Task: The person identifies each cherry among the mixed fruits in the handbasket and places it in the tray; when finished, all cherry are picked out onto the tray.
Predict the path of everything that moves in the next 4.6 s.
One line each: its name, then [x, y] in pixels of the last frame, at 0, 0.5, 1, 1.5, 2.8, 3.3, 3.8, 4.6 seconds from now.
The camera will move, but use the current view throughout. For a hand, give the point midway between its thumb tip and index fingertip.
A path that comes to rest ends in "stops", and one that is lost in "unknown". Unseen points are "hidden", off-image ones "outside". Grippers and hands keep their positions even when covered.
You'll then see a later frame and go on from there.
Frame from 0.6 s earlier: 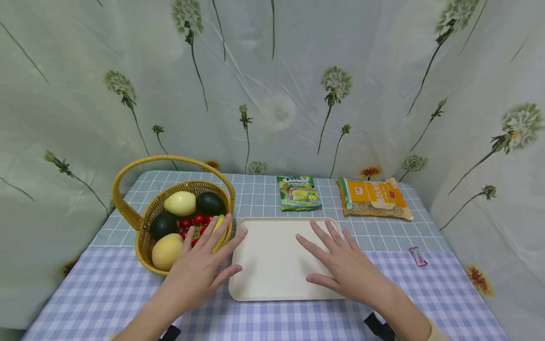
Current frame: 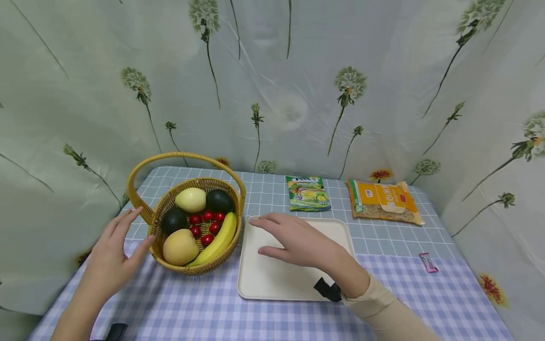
red cherry: [196, 231] [196, 231] [196, 231] [196, 231] [196, 231] [203, 227] [209, 221] [257, 222]
right hand: [251, 239] [218, 230] [203, 228] [200, 223] [210, 236] [200, 231] [203, 226] [252, 227]

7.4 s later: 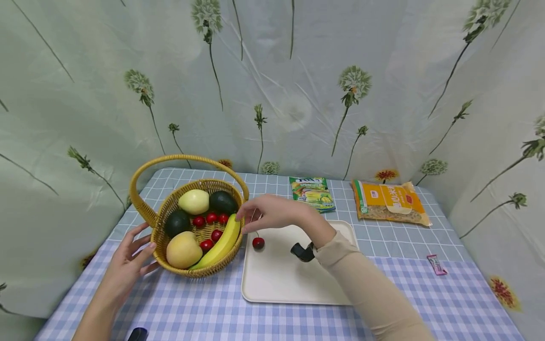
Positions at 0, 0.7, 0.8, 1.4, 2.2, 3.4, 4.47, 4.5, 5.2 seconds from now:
red cherry: [216, 236] [216, 236] [216, 236] [216, 236] [216, 236] hidden [213, 231] [214, 232] [271, 234]
right hand: [237, 230] [202, 233] [199, 232] [198, 234] [208, 232] [207, 235] [207, 235] [208, 236] [267, 238]

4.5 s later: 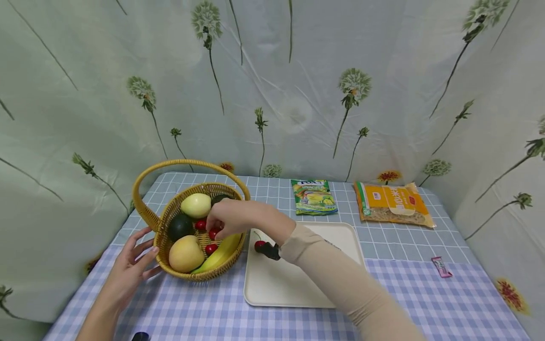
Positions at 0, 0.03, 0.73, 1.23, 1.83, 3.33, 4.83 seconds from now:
red cherry: [214, 234] [215, 235] [272, 236] [278, 242] [277, 243] [277, 247] hidden
right hand: [208, 238] [209, 239] [268, 241] [274, 247] [273, 248] [275, 236] [198, 239]

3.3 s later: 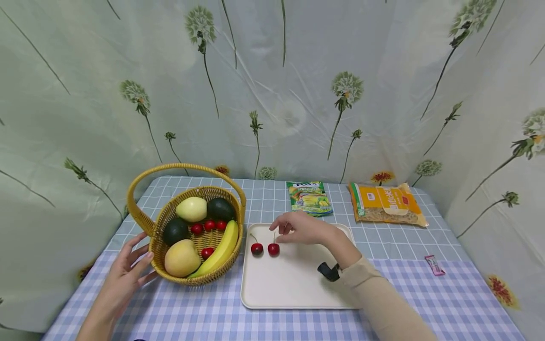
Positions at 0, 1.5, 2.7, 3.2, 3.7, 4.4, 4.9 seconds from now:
red cherry: [207, 253] [207, 253] [205, 251] [205, 251] [205, 251] [203, 242] [201, 235]
right hand: [271, 238] [195, 242] [202, 255] [203, 256] [204, 256] [203, 255] [199, 245]

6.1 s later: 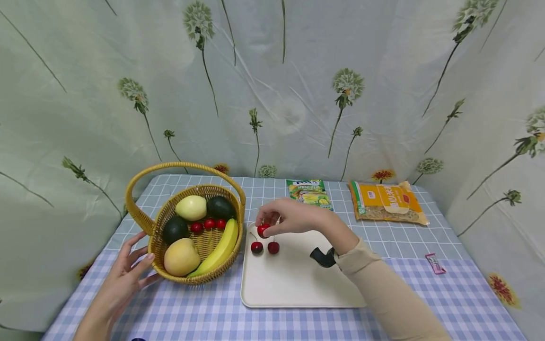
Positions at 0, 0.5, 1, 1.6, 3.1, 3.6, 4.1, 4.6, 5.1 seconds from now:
red cherry: [263, 230] [287, 231] [298, 240] [292, 245] stops
right hand: [259, 234] [283, 234] [294, 242] [289, 248] [284, 241] [255, 240] [210, 243] [184, 241] [181, 238]

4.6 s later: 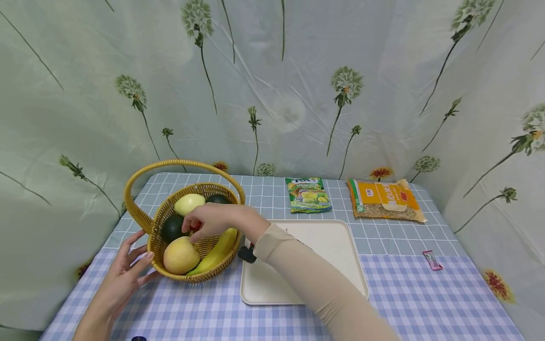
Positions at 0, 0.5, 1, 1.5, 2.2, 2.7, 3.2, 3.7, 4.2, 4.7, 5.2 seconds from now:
red cherry: [195, 226] [196, 230] [196, 234] [197, 238] [202, 244] [200, 245] [200, 236] [200, 228] [223, 234] [266, 226] [298, 233]
right hand: [183, 239] [180, 237] [185, 236] [195, 243] [202, 246] [200, 246] [199, 247] [194, 241] [218, 240] [261, 230] [294, 235]

